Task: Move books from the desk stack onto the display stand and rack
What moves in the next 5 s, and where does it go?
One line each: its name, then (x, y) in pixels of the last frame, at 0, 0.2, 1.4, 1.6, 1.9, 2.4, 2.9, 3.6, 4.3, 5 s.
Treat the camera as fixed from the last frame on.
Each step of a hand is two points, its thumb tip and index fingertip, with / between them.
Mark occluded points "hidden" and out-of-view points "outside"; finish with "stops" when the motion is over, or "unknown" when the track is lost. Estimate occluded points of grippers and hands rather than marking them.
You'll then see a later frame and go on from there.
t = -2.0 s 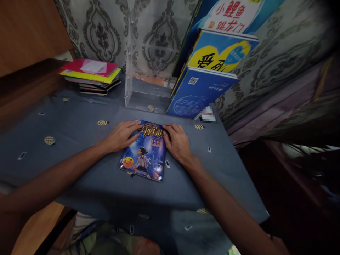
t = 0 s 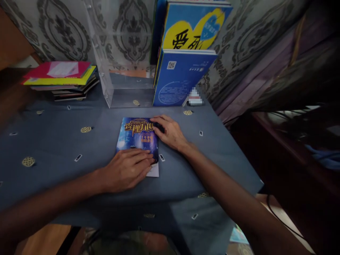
blue illustrated paperback with gold title: (138, 145) (138, 144) (139, 146) (147, 139) (154, 124) (157, 126) (162, 124) (148, 123) (160, 95) (170, 96)
left hand: (150, 168)/(157, 163) (152, 172)/(157, 163) (133, 118)/(133, 120) (143, 97)/(143, 102) (154, 90)/(153, 93) (160, 136)/(158, 118) (159, 136)/(157, 123) (146, 143)/(149, 135) (157, 110)/(155, 104) (164, 99)/(164, 95)
right hand: (154, 126)/(148, 120) (154, 126)/(148, 121) (148, 141)/(151, 124) (162, 119)/(159, 117) (184, 101)/(173, 99) (176, 125)/(172, 121) (176, 122)/(175, 108) (168, 132)/(169, 120) (179, 108)/(180, 96) (195, 99)/(190, 93)

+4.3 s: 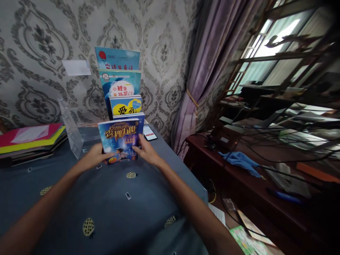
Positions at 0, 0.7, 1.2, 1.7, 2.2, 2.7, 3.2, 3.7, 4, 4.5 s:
blue illustrated paperback with gold title: (122, 140) (128, 140) (129, 161) (131, 172) (129, 174) (109, 182) (105, 179) stops
left hand: (116, 153)/(116, 149) (118, 146)/(120, 142) (112, 163)/(120, 157) (110, 173)/(121, 167) (110, 172)/(119, 167) (116, 172)/(115, 166) (123, 182)/(120, 170) (121, 177)/(119, 176) (122, 177)/(120, 176) (125, 179)/(120, 175)
right hand: (131, 148)/(132, 140) (137, 142)/(137, 137) (135, 161)/(133, 154) (140, 170)/(133, 161) (146, 164)/(136, 161) (130, 185)/(120, 182) (136, 161)/(128, 153) (138, 162)/(128, 154) (139, 162)/(129, 154) (134, 161)/(127, 156)

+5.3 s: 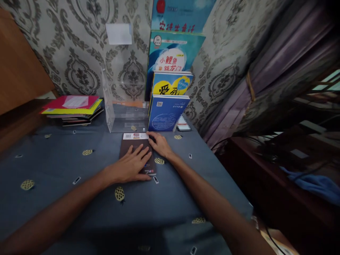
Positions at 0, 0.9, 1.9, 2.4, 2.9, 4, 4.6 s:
left hand: (152, 180)/(152, 154) (152, 166)/(151, 157) (152, 169)/(150, 159) (148, 154)/(150, 147) (146, 139)/(148, 134) (129, 138)/(132, 135) (129, 138)/(132, 134)
right hand: (149, 139)/(144, 134) (151, 140)/(146, 139) (150, 141)/(145, 140) (153, 137)/(148, 135) (149, 142)/(145, 138) (155, 166)/(146, 159) (122, 190)/(120, 172)

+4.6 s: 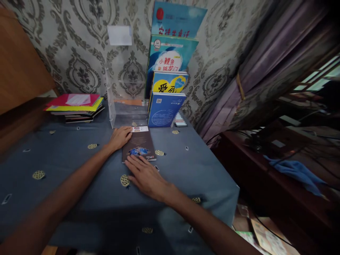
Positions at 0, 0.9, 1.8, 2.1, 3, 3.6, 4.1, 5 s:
blue illustrated paperback with gold title: (138, 144) (150, 193) (174, 104) (173, 100) (166, 110) (163, 111) stops
left hand: (130, 133)/(133, 130) (137, 173)/(144, 163) (159, 108)/(157, 101) (163, 99)/(162, 92) (158, 105)/(156, 103) (156, 109)/(154, 99) (155, 108)/(153, 101) (155, 107)/(153, 101)
right hand: (127, 177)/(124, 162) (172, 224)/(161, 210) (189, 109)/(185, 107) (188, 100)/(184, 100) (178, 107)/(176, 109) (178, 114)/(176, 110) (175, 113)/(176, 103) (176, 112)/(177, 101)

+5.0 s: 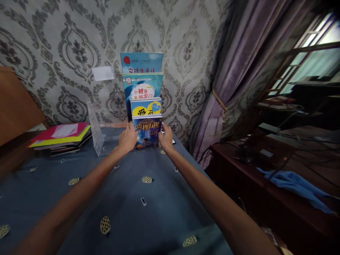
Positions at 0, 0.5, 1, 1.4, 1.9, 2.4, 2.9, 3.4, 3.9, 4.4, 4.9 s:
thin pink book: (62, 131) (62, 131) (62, 131) (62, 131) (59, 133) (59, 133) (48, 134) (67, 180) (67, 182) (67, 182) (87, 189)
left hand: (137, 131)/(135, 125) (134, 135)/(133, 125) (111, 154)/(115, 145) (83, 156)/(89, 150) (74, 137)/(74, 134) (74, 133)/(75, 134) (48, 141)/(57, 135) (59, 193)/(73, 183) (74, 142)/(76, 134) (66, 154)/(66, 145) (78, 182)/(80, 170)
right hand: (160, 133)/(159, 122) (159, 133)/(158, 121) (156, 148)/(156, 138) (139, 158)/(139, 150) (131, 163)/(130, 156) (131, 163)/(129, 160) (132, 163)/(129, 161) (131, 164)/(129, 162) (131, 163)/(128, 162) (130, 165)/(127, 163) (127, 166)/(125, 164)

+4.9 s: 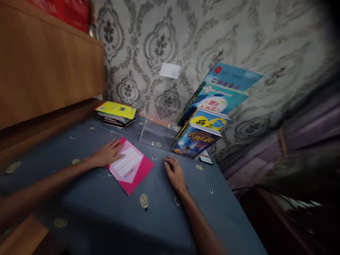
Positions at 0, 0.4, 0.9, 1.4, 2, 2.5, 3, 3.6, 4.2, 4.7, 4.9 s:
thin pink book: (127, 164) (158, 182) (155, 182) (153, 182) (157, 181) stops
left hand: (122, 155)/(123, 145) (154, 160)/(155, 157) (142, 166)/(147, 163) (139, 164)/(142, 162) (142, 161)/(143, 161) (143, 158)/(146, 155) (160, 161)/(164, 158) (165, 161)/(168, 160) (165, 161)/(168, 162) (166, 161)/(170, 162) (167, 164)/(171, 165)
right hand: (165, 162)/(161, 159) (167, 163)/(162, 158) (160, 167)/(156, 159) (143, 161)/(135, 152) (163, 162)/(160, 154) (167, 162)/(163, 154) (172, 158)/(169, 148) (174, 158)/(170, 148) (179, 155)/(177, 146) (176, 156)/(173, 148) (175, 157)/(170, 149)

